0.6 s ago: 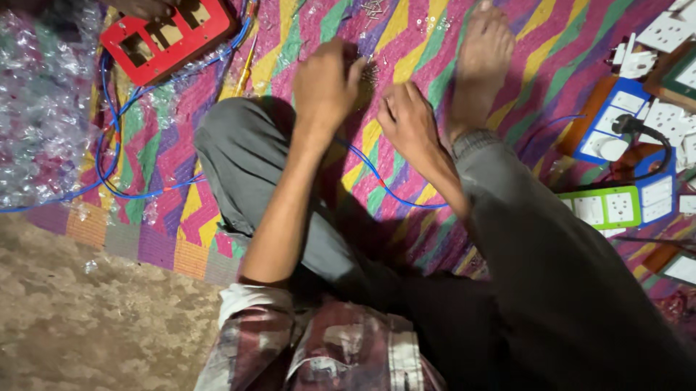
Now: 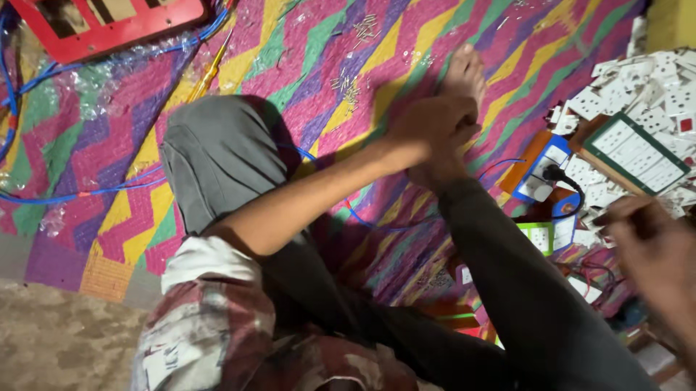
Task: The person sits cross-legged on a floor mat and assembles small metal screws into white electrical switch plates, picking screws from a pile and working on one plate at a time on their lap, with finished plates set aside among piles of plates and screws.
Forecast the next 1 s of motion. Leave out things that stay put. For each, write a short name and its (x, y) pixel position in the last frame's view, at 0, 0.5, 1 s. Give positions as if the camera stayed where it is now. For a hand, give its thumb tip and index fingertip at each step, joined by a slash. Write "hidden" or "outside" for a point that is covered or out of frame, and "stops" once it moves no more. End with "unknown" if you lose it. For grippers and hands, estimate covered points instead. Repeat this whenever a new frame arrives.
left hand: (473, 132)/(467, 120) (437, 19)/(451, 7) (394, 95)/(395, 90)
right hand: (601, 215)/(602, 209) (465, 9)/(467, 24) (414, 98)/(408, 88)

